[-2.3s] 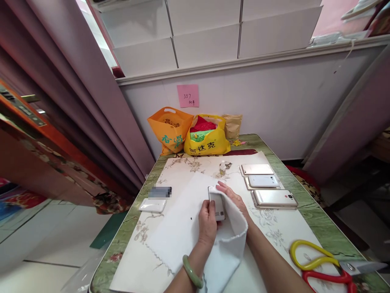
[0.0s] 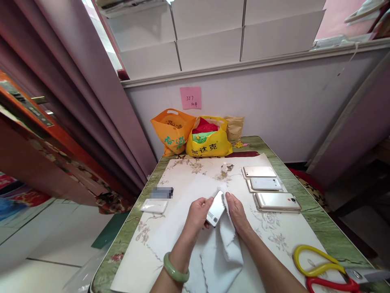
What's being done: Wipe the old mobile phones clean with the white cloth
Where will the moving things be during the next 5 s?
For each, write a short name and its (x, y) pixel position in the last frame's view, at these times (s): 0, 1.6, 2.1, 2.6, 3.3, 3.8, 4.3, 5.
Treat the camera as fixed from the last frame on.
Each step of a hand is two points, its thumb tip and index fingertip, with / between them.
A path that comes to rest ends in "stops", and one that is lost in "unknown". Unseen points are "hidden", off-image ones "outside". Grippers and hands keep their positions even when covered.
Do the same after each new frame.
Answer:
silver keypad phone: (216, 208) (218, 203) (213, 203) (217, 210) (218, 206) (212, 196) (212, 202) (207, 204)
white cloth: (224, 247) (223, 246) (222, 241) (222, 245) (222, 252) (221, 248) (217, 248) (211, 248)
left hand: (212, 197)/(212, 207) (223, 205)/(222, 201) (213, 199)/(213, 199) (218, 202)/(219, 207) (221, 203)/(222, 211) (210, 193)/(212, 196) (209, 198)/(213, 193) (197, 192)/(213, 193)
right hand: (228, 193)/(225, 203) (228, 196)/(226, 203) (237, 190)/(230, 198) unknown

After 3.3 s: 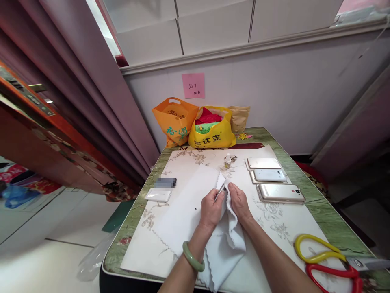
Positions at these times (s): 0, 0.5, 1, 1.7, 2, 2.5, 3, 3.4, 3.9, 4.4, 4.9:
silver keypad phone: (221, 195) (215, 186) (215, 192) (210, 194) (211, 192) (210, 194) (210, 193) (211, 197) (209, 203) hidden hidden
white cloth: (224, 238) (223, 235) (219, 234) (213, 234) (210, 236) (210, 236) (212, 234) (211, 236) (211, 237) (210, 238) (204, 238)
left hand: (225, 192)/(225, 200) (213, 183)/(215, 186) (212, 188)/(216, 183) (200, 182)/(216, 183) (199, 182)/(215, 183) (207, 186)/(212, 182) (208, 189)/(212, 182) (210, 192)/(215, 191) (213, 193)/(217, 189) (202, 184)/(213, 184) (207, 189)/(214, 186)
right hand: (230, 184)/(228, 193) (224, 189)/(225, 197) unknown

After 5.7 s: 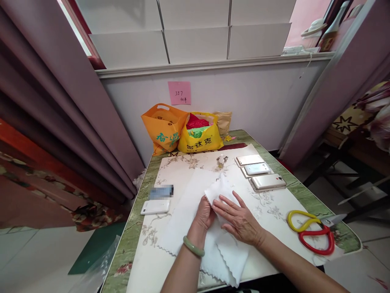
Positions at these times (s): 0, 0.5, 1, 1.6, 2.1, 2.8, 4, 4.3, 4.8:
silver keypad phone: hidden hidden (215, 197) (208, 189) (210, 198) (210, 199) (211, 198) (207, 189) (213, 197)
white cloth: (221, 236) (224, 229) (224, 232) (223, 231) (222, 236) (221, 238) (220, 237) (220, 238) (225, 237)
left hand: (215, 193)/(218, 189) (211, 188)/(218, 184) (218, 193)/(220, 188) (202, 186)/(217, 184) (201, 186)/(213, 186) (199, 187)/(214, 185) (198, 187)/(214, 185) (199, 187)/(215, 188) (210, 188)/(214, 188)
right hand: (221, 225)/(213, 206) (217, 195)/(210, 184) (224, 191)/(220, 182) (225, 208)/(219, 193) (213, 215)/(211, 193) (213, 218)/(211, 195) (214, 214)/(213, 193) (210, 221)/(206, 201) (223, 206)/(221, 200)

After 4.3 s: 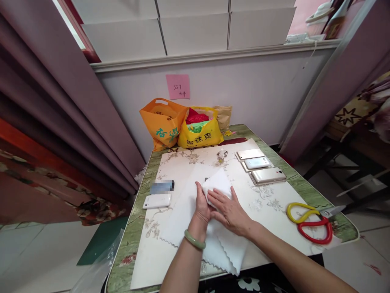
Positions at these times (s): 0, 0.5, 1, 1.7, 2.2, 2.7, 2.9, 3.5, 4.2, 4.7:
silver keypad phone: (207, 183) (213, 191) (214, 192) (209, 180) (221, 189) (227, 189) (224, 173) (225, 181) (223, 199) (225, 195)
white cloth: (221, 230) (225, 229) (228, 228) (226, 224) (228, 225) (234, 221) (234, 219) (236, 219) (234, 222) (235, 215)
left hand: (199, 182)/(215, 182) (211, 183)/(214, 182) (210, 183)/(215, 183) (210, 183)/(218, 184) (223, 186)/(224, 191) (226, 171)/(226, 182) (220, 161)/(221, 172) (223, 179)/(222, 185) (230, 190)/(227, 198) (229, 184)/(227, 193)
right hand: (211, 214)/(206, 195) (223, 200)/(221, 194) (226, 187)/(227, 188) (231, 180)/(226, 188) (226, 181)/(225, 190) (232, 179)/(227, 186) (232, 179)/(226, 187) (237, 175)/(232, 181) (230, 181)/(230, 187) (232, 176)/(229, 184)

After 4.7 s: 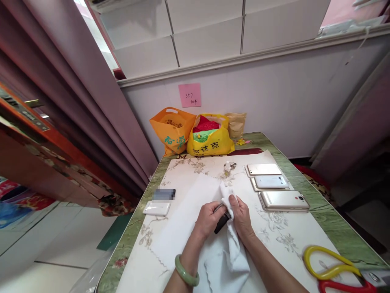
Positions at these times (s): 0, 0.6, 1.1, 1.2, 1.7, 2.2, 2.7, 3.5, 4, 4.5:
silver keypad phone: (221, 218) (225, 207) (222, 187) (220, 187) (212, 214) (212, 232) (221, 217) (220, 185) (219, 207) (191, 194)
white cloth: (229, 246) (228, 248) (228, 246) (228, 247) (228, 245) (229, 245) (227, 245) (228, 243) (226, 246) (216, 234)
left hand: (226, 206)/(223, 216) (227, 198)/(223, 210) (220, 185)/(221, 194) (220, 187)/(220, 196) (203, 199)/(213, 217) (222, 228)/(216, 231) (229, 205)/(228, 213) (214, 181)/(221, 189) (226, 209)/(225, 212) (199, 200)/(193, 198)
right hand: (231, 196)/(229, 205) (237, 194)/(228, 200) (227, 201)/(223, 202) (227, 200)/(224, 203) (221, 205)/(221, 209) (220, 213)/(225, 217) (231, 195)/(228, 203) (229, 197)/(225, 200) (234, 193)/(231, 202) (224, 208)/(227, 189)

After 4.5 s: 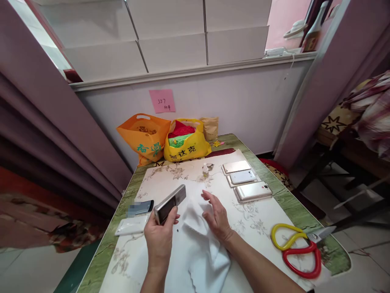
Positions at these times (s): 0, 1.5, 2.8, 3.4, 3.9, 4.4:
silver keypad phone: (170, 204) (233, 163) (233, 168) stops
white cloth: (204, 243) (204, 243) (204, 243) (196, 258) (198, 257) (185, 254)
white phone: (131, 225) (131, 225) (135, 230) (135, 227) (163, 209) (176, 209)
left hand: (177, 209)/(172, 208) (182, 211)/(180, 200) (121, 241)/(132, 219) (126, 242)/(134, 219) (147, 201)/(159, 192) (166, 198)/(179, 193)
right hand: (203, 212)/(205, 193) (225, 161)/(224, 156) (205, 240)/(203, 225) (197, 226)/(196, 220) (210, 216)/(208, 208) (200, 174)/(204, 169)

